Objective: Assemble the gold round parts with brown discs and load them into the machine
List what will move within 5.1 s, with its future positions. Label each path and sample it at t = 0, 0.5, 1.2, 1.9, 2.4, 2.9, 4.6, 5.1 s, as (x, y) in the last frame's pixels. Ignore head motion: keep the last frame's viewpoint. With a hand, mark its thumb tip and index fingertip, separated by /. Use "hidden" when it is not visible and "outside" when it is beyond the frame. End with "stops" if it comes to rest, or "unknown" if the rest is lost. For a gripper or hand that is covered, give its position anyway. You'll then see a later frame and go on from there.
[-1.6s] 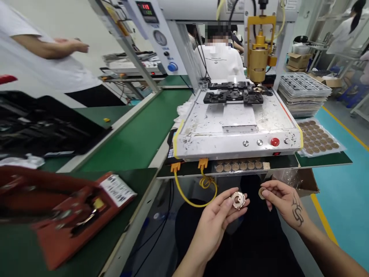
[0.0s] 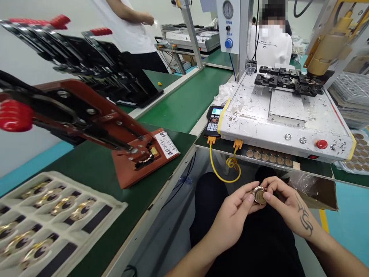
gold watch case: (259, 195) (259, 197) (255, 186) (224, 180) (200, 150) (164, 149) (140, 160) (140, 160)
gold watch case: (36, 252) (36, 252) (36, 252) (36, 252) (36, 252) (36, 252) (36, 252) outside
brown disc: (261, 197) (260, 198) (255, 188) (228, 169) (201, 150) (164, 148) hidden hidden
red-handled press lever: (15, 115) (15, 115) (15, 115) (15, 115) (30, 119) (6, 107) stops
left hand: (257, 195)/(262, 183) (258, 197)/(264, 185) (249, 193)/(246, 173) (229, 188)/(231, 183) outside (94, 160)/(87, 168) unknown
right hand: (265, 192)/(268, 200) (264, 193)/(268, 201) (258, 189)/(258, 191) (234, 190)/(219, 178) (200, 159)/(194, 146) (164, 154)/(162, 149) unknown

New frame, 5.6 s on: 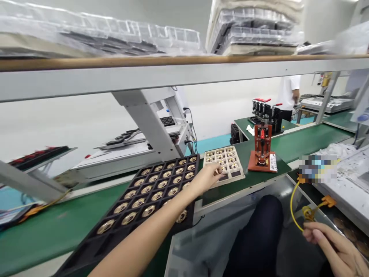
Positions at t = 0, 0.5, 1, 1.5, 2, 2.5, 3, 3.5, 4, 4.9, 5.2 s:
gold watch case: (221, 170) (300, 197) (359, 234) hidden hidden outside outside outside stops
clear sheet of brown discs: outside outside outside outside outside outside outside outside outside (362, 242) (363, 243)
left hand: (223, 176)/(221, 177) (299, 196)/(301, 201) (347, 219)/(368, 223) outside outside outside outside (363, 199)/outside outside outside outside

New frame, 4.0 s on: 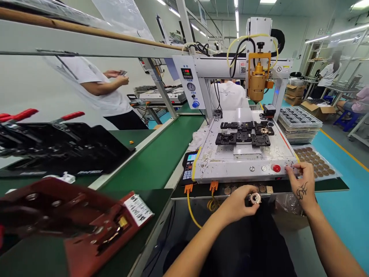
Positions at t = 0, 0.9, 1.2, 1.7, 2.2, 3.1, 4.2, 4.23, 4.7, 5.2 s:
gold watch case: (255, 199) (256, 202) (255, 202) (258, 194) (241, 210) (230, 225) (232, 221) (233, 221) (229, 217) (224, 224)
brown disc: hidden hidden (262, 187) (261, 194) (259, 205) (236, 227) (237, 221) (237, 221) (232, 216) (228, 223)
left hand: (254, 206)/(256, 195) (256, 211)/(261, 202) (255, 212)/(260, 203) (258, 201)/(262, 193) (247, 216)/(241, 203) (228, 224)/(235, 212) (235, 229)/(238, 213) (235, 229)/(237, 213) (228, 221)/(224, 205) (230, 227)/(230, 221)
right hand: (287, 169)/(292, 169) (263, 195)/(259, 192) (266, 199)/(258, 195) (281, 205)/(276, 203) (260, 203)/(262, 205) (241, 220)/(247, 227) (240, 220)/(246, 227) (240, 220)/(247, 226) (233, 217)/(237, 220) (229, 222)/(230, 219)

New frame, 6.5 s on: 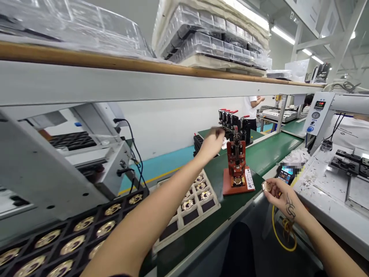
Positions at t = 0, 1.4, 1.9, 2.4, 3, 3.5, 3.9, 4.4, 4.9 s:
gold watch case: (237, 181) (147, 194) outside hidden hidden hidden hidden hidden hidden
gold watch case: (266, 186) (240, 181) stops
gold watch case: (205, 195) (205, 195) (205, 195) (205, 195) (206, 195) (291, 208) outside hidden outside
red-handled press lever: (236, 129) hidden hidden (240, 152) stops
left hand: (225, 131)/(229, 136) (151, 196)/(148, 186) outside (112, 274)/(123, 268) (208, 192)/(204, 191) (278, 208)/(284, 210) (361, 234)/(368, 234) outside outside

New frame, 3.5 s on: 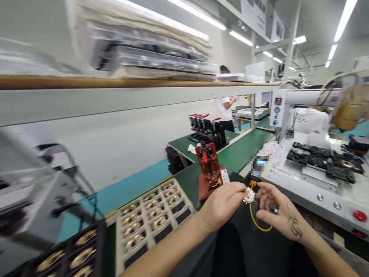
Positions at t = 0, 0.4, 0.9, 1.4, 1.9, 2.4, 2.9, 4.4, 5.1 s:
gold watch case: (348, 164) (348, 164) (349, 158) (352, 149) (325, 146) (305, 165) (314, 225) (313, 230) (314, 224)
gold watch case: (249, 195) (305, 198) outside outside (342, 161) (345, 159) (343, 150) stops
clear sheet of brown discs: hidden hidden (307, 213) (307, 213) (307, 213) (307, 213) (307, 213) (299, 210) (303, 211)
left hand: (241, 198)/(247, 199) (302, 200)/(307, 198) (348, 164)/(343, 159) (356, 158)/(349, 155) (329, 154)/(329, 151) (301, 172)/(304, 164) (309, 233)/(312, 222) (312, 241)/(317, 233) (318, 237)/(313, 222)
right hand: (259, 209)/(257, 193) (303, 205)/(301, 192) outside outside (339, 159)/(340, 159) (340, 159)/(342, 160) outside (322, 234)/(318, 228) (338, 238)/(335, 235)

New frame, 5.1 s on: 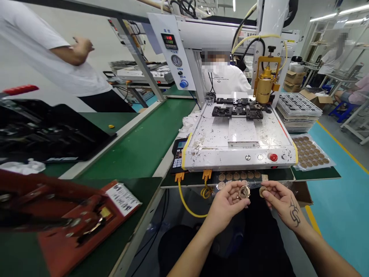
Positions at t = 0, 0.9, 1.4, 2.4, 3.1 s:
gold watch case: (244, 192) (230, 211) (230, 213) (235, 215) (228, 205)
brown disc: (262, 192) (251, 205) (245, 211) (236, 216) (228, 207)
left hand: (250, 200)/(245, 187) (224, 212)/(232, 198) (225, 212)/(232, 199) (231, 218)/(237, 202) (227, 216)/(222, 194)
right hand: (263, 190)/(261, 186) (252, 200)/(256, 206) (245, 203)/(252, 212) (239, 209)/(244, 217) (230, 209)/(231, 211)

